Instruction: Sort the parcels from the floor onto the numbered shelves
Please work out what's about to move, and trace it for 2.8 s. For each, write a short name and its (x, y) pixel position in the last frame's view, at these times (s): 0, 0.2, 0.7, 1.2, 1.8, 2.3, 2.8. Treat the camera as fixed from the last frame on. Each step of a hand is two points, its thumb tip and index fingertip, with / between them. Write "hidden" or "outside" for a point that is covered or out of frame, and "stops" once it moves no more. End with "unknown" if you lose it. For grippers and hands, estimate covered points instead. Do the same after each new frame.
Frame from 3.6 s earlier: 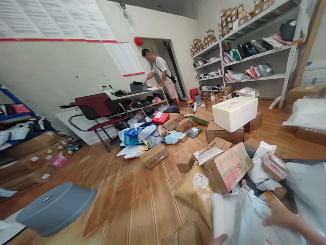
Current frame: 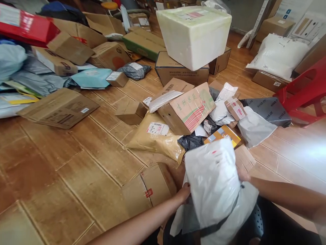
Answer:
large pale blue-white mailer: hidden hidden (206, 189) (206, 181) (206, 209) hidden hidden
light grey plastic mailer: (255, 127) (255, 127) (255, 127) (259, 122) (211, 160) (216, 183) (211, 198)

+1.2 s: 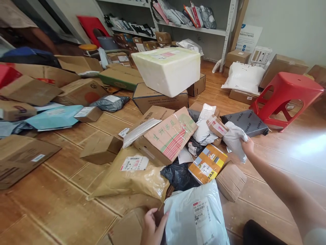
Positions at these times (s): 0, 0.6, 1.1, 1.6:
large pale blue-white mailer: (196, 218) outside stops
light grey plastic mailer: (235, 140) (197, 190) (204, 221) (203, 242)
left hand: (166, 211)/(157, 211) (183, 191)/(181, 184) outside outside
right hand: (239, 139)/(239, 137) (203, 190)/(206, 170) (224, 189)/(221, 186) (179, 243)/(169, 240)

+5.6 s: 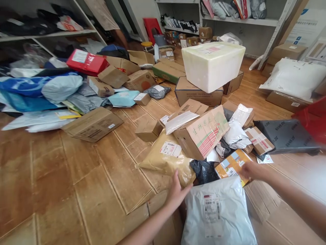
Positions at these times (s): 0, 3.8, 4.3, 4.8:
dark grey mailer with white label: hidden (240, 199) (215, 235) (217, 229)
left hand: (191, 184)/(181, 171) (213, 182)/(212, 179) outside outside/(195, 212)

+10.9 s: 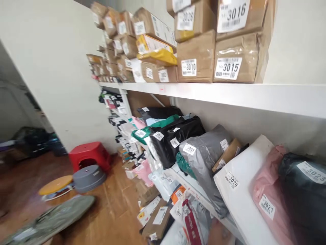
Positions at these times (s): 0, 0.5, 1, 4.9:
crumpled teal plastic parcel: (185, 164) (185, 164) (185, 164) (202, 144)

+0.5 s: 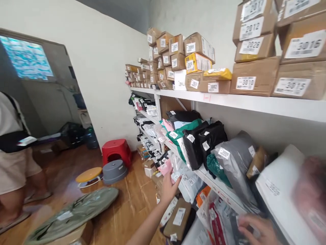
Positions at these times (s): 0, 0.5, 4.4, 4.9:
crumpled teal plastic parcel: (217, 168) (217, 168) (233, 148) (233, 150)

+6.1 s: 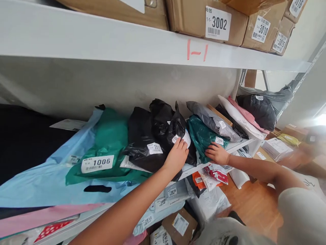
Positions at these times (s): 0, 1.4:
crumpled teal plastic parcel: (205, 137) (321, 186)
crumpled black plastic parcel: (172, 128) (186, 138)
left hand: (184, 153)/(186, 149) (192, 144)/(193, 145)
right hand: (208, 160)/(205, 155) outside

